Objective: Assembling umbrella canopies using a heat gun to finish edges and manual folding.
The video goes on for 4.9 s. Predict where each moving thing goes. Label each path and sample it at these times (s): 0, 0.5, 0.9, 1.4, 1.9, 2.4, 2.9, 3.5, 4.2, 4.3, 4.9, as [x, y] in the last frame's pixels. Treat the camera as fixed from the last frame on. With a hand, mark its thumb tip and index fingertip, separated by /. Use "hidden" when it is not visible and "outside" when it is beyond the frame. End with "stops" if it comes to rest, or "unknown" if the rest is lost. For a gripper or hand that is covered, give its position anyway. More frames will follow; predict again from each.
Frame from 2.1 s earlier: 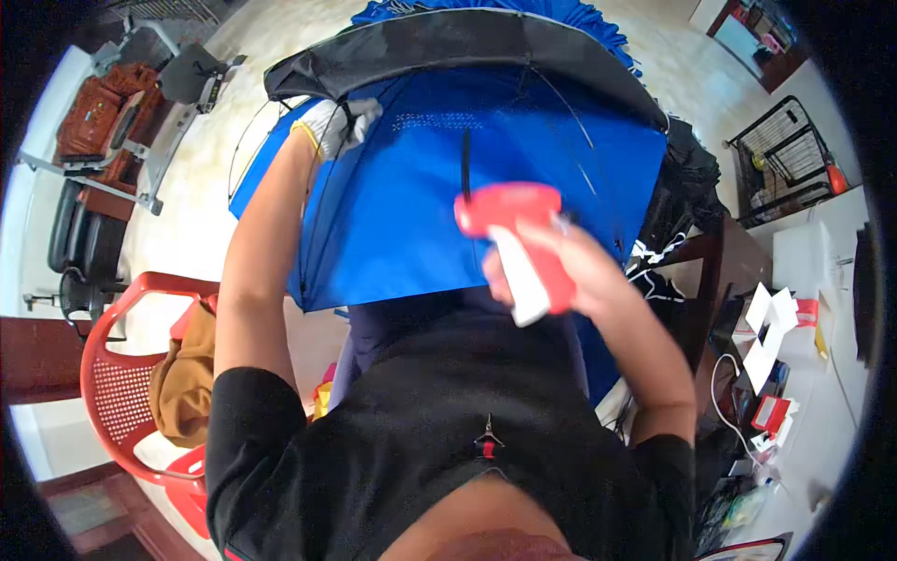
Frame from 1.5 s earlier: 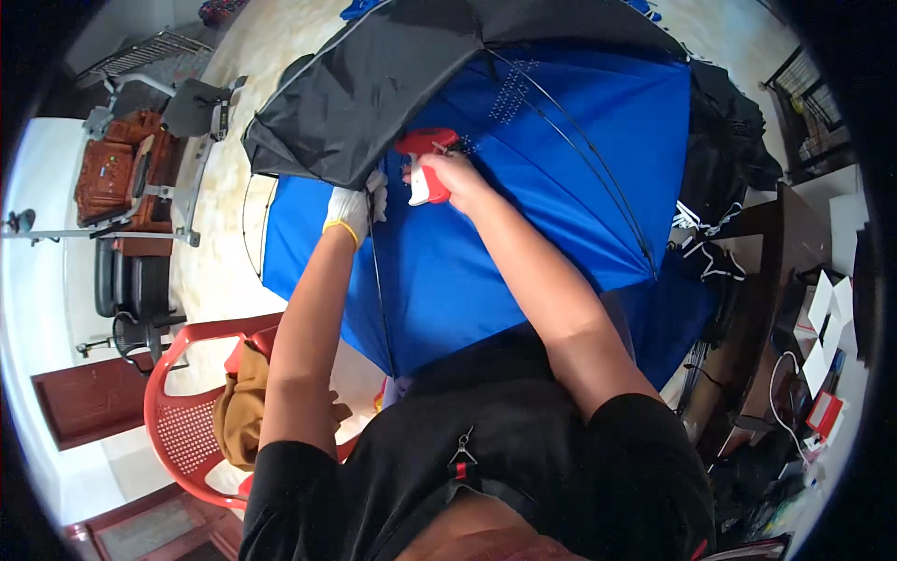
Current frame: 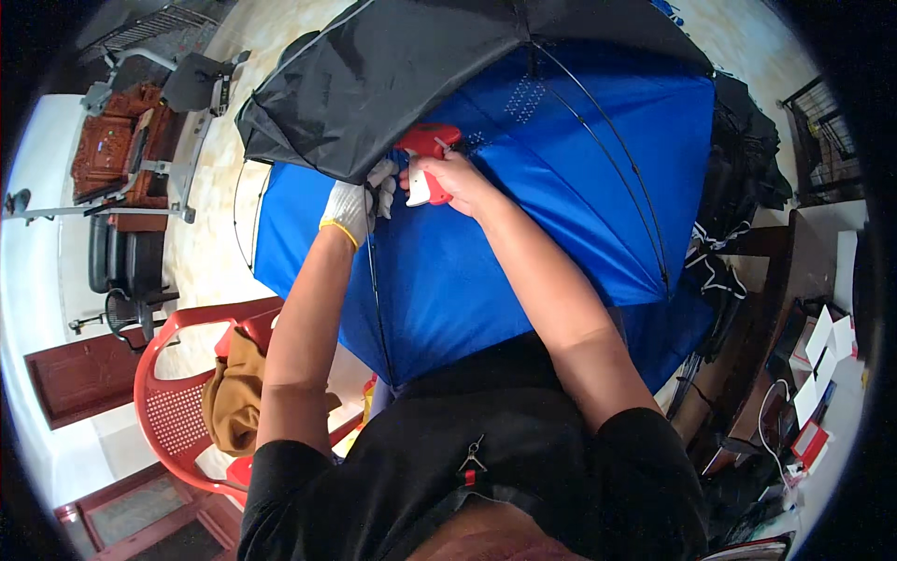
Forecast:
red and white tagging gun: [430, 153] [429, 143] [414, 140] [432, 207] [425, 226] [418, 223] [412, 225] [405, 242] [726, 222] [693, 211] [478, 333]
blue and black double-canopy umbrella: [484, 175] [481, 170] [459, 182] [451, 163] [447, 164] [435, 167] [424, 170] [414, 185] [460, 144] [469, 149] [452, 186]
left hand: [390, 162]/[390, 173] [383, 154]/[386, 163] [316, 170]/[332, 180] [375, 231]/[360, 237] [378, 232]/[367, 235] [375, 235]/[368, 235] [366, 236]/[362, 240] [366, 249]/[364, 251] [282, 237]/[286, 220] [269, 240]/[275, 224] [513, 43]/outside
right hand: [413, 163]/[408, 156] [408, 153]/[403, 152] [395, 145]/[388, 141] [422, 213]/[411, 211] [413, 240]/[406, 234] [403, 238]/[400, 231] [399, 242]/[395, 234] [394, 257]/[387, 256] [729, 213]/[723, 180] [697, 206]/[692, 170] [469, 371]/[454, 345]

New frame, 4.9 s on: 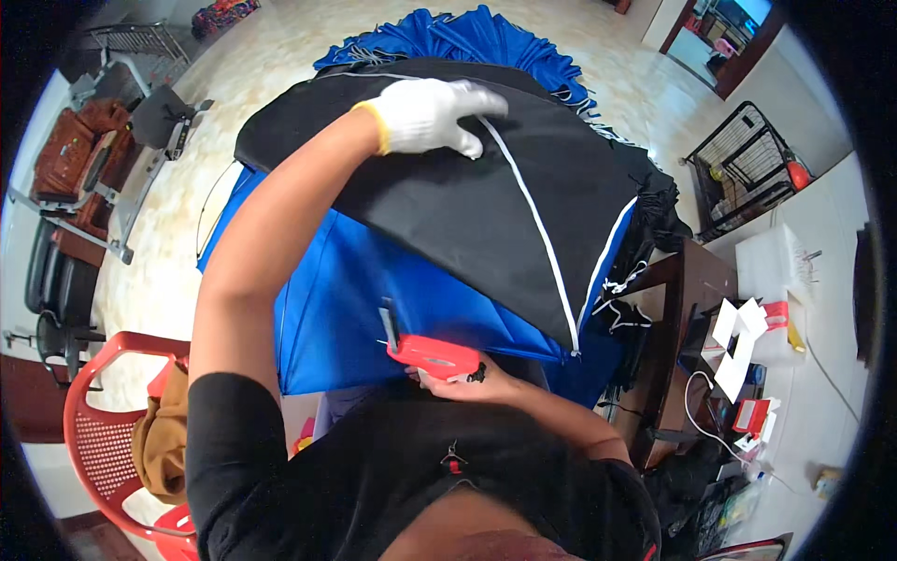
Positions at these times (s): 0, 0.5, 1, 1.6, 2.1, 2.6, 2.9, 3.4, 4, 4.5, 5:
red and white tagging gun: [435, 356] [458, 323] [462, 320] [405, 200] [393, 211] [395, 211] [394, 211] [404, 189] [387, 211] [390, 276] [386, 279]
blue and black double-canopy umbrella: [428, 231] [432, 206] [392, 227] [423, 241] [439, 236] [437, 235] [438, 233] [423, 244] [403, 252] [401, 237] [396, 233]
left hand: [481, 138]/[494, 109] [244, 112]/[239, 122] [328, 160]/[330, 171] [362, 205]/[357, 215] [368, 203]/[363, 212] [365, 205]/[360, 214] [365, 203]/[362, 213] [339, 169]/[342, 179] [341, 274]/[323, 274] [350, 279]/[338, 286] [345, 279]/[334, 286]
right hand: [428, 388]/[413, 368] [444, 351]/[433, 330] [460, 335]/[437, 332] [393, 194]/[385, 191] [381, 222]/[377, 212] [383, 214]/[378, 207] [380, 213]/[375, 208] [390, 191]/[380, 192] [377, 218]/[369, 219] [381, 290]/[376, 284] [376, 289]/[371, 285]

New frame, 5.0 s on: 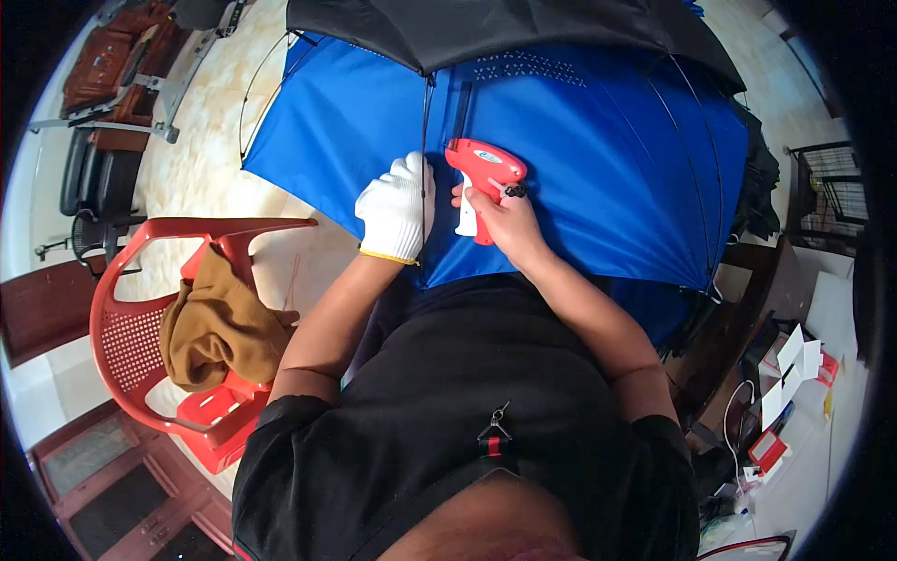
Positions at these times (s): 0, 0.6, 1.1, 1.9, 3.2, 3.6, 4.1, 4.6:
red and white tagging gun: [484, 178] [476, 181] [497, 189] [523, 284] [560, 276] [556, 79] [512, 88] [508, 88]
blue and black double-canopy umbrella: [505, 123] [490, 127] [478, 124] [531, 101] [526, 105] [549, 128] [560, 124] [557, 120]
left hand: [428, 169]/[413, 175] [419, 177]/[410, 180] [413, 176]/[400, 169] [252, 52]/[226, 44] [422, 17]/[432, 28] [451, 66]/[452, 72] [463, 80]/[458, 91] [461, 75]/[458, 86]
right hand: [469, 189]/[462, 182] [461, 191]/[451, 184] [479, 198]/[462, 218] [511, 303]/[491, 276] [547, 292]/[522, 261] [545, 58]/[529, 57] [497, 91]/[489, 81] [493, 92]/[489, 81]

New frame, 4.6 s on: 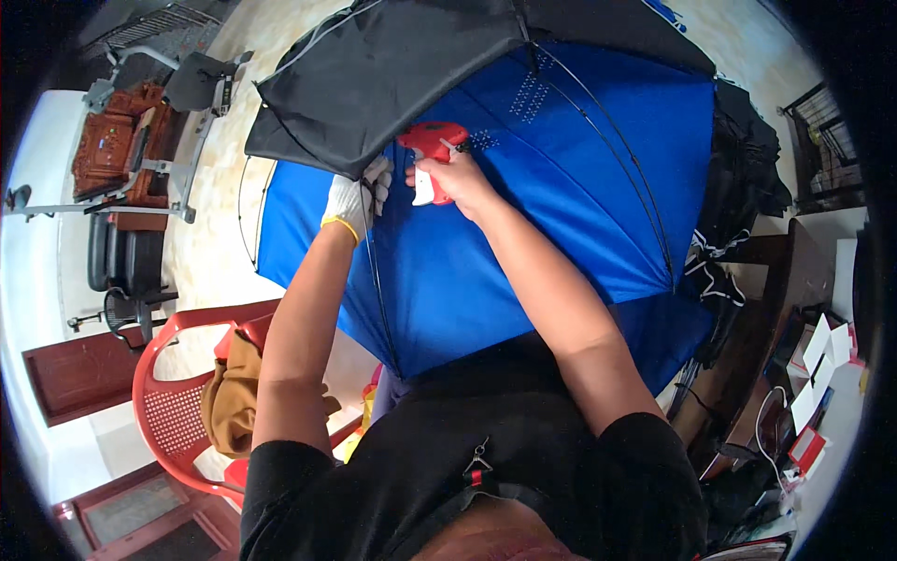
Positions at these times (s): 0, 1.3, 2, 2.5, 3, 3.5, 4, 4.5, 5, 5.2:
red and white tagging gun: [433, 154] [437, 136] [423, 210] [423, 248] [419, 246] [410, 249] [520, 285] [575, 280] [460, 358] [470, 345]
blue and black double-canopy umbrella: [486, 171] [471, 189] [442, 209] [440, 198] [429, 195] [420, 195] [419, 164] [446, 153] [464, 191] [456, 142]
left hand: [386, 158]/[387, 168] [351, 131]/[360, 141] [378, 247]/[364, 258] [382, 250]/[371, 257] [377, 252]/[369, 257] [381, 257]/[374, 259] [326, 251]/[317, 232] [210, 242]/[211, 239] [434, 77]/[444, 39] [191, 57]/[188, 49]
right hand: [419, 164]/[415, 153] [421, 145]/[409, 141] [418, 221]/[408, 223] [413, 268]/[409, 258] [407, 260]/[403, 250] [396, 263]/[394, 265] [496, 332]/[464, 300] [548, 300]/[536, 259] [458, 392]/[451, 375] [453, 382]/[441, 360]

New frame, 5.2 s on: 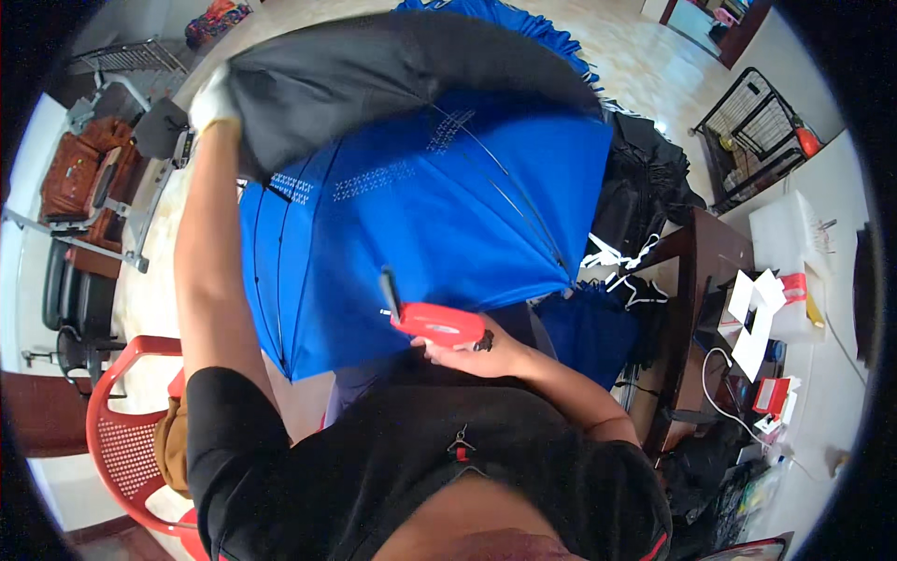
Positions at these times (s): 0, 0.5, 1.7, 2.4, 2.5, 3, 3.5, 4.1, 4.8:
red and white tagging gun: [442, 327] [443, 326] [407, 206] [406, 209] [406, 209] [408, 187] [394, 185] [396, 267] [386, 270]
blue and black double-canopy umbrella: [421, 189] [415, 211] [450, 224] [450, 226] [450, 226] [437, 237] [420, 236] [412, 223] [399, 224]
left hand: [228, 81]/[223, 74] [309, 188]/[316, 188] [370, 211]/[370, 217] [374, 214]/[371, 218] [375, 213]/[373, 217] [343, 190]/[348, 195] [346, 265]/[329, 274] [354, 272]/[343, 284] [343, 283]/[341, 288]
right hand: [430, 358]/[419, 343] [429, 350]/[417, 328] [396, 209]/[391, 204] [393, 213]/[389, 206] [393, 215]/[389, 205] [397, 186]/[386, 185] [389, 189]/[379, 192] [388, 281]/[383, 275] [376, 281]/[372, 277]

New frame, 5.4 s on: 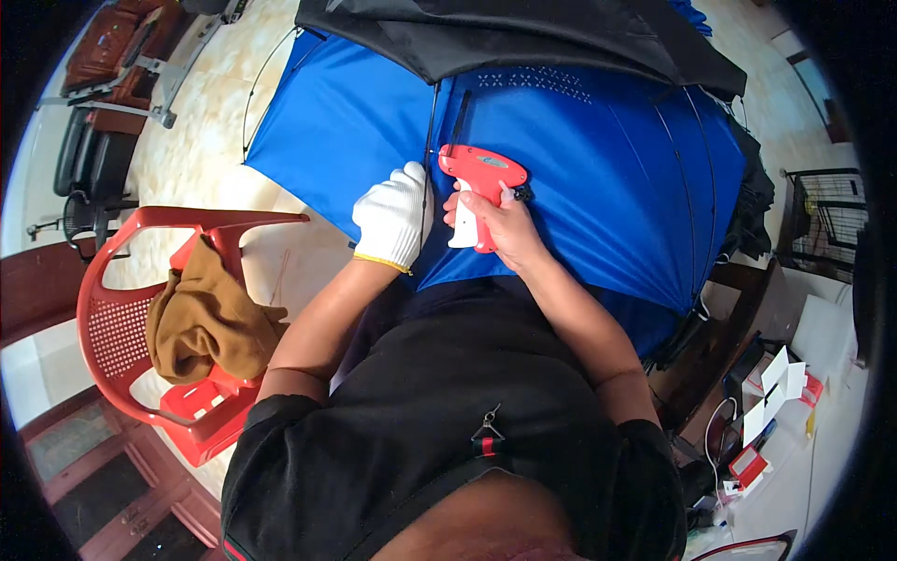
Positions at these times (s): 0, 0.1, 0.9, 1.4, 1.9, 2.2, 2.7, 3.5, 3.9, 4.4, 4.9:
red and white tagging gun: [479, 184] [478, 183] [793, 300] [506, 319] [564, 286] [560, 287] [587, 167] [515, 95] [525, 97] [520, 92] [551, 75]
blue and black double-canopy umbrella: [502, 133] [500, 131] [561, 107] [586, 140] [549, 99] [528, 111] [518, 135] [566, 135] [569, 134] [574, 136] [570, 157]
left hand: [414, 180]/[409, 190] [412, 177]/[408, 187] [356, 146]/[355, 131] outside outside [324, 70]/[319, 68] [437, 52]/[436, 60] [478, 86]/[471, 95] [480, 87]/[473, 95] [494, 86]/[490, 96] [451, 81]/[450, 100]
right hand: [463, 195]/[455, 186] [461, 194]/[453, 185] [793, 281]/[780, 248] [511, 352]/[505, 332] [542, 324]/[529, 290] [542, 316]/[525, 281] [583, 165]/[551, 150] [500, 97]/[493, 90] [509, 94]/[502, 85] [501, 97]/[492, 89] [541, 71]/[523, 65]

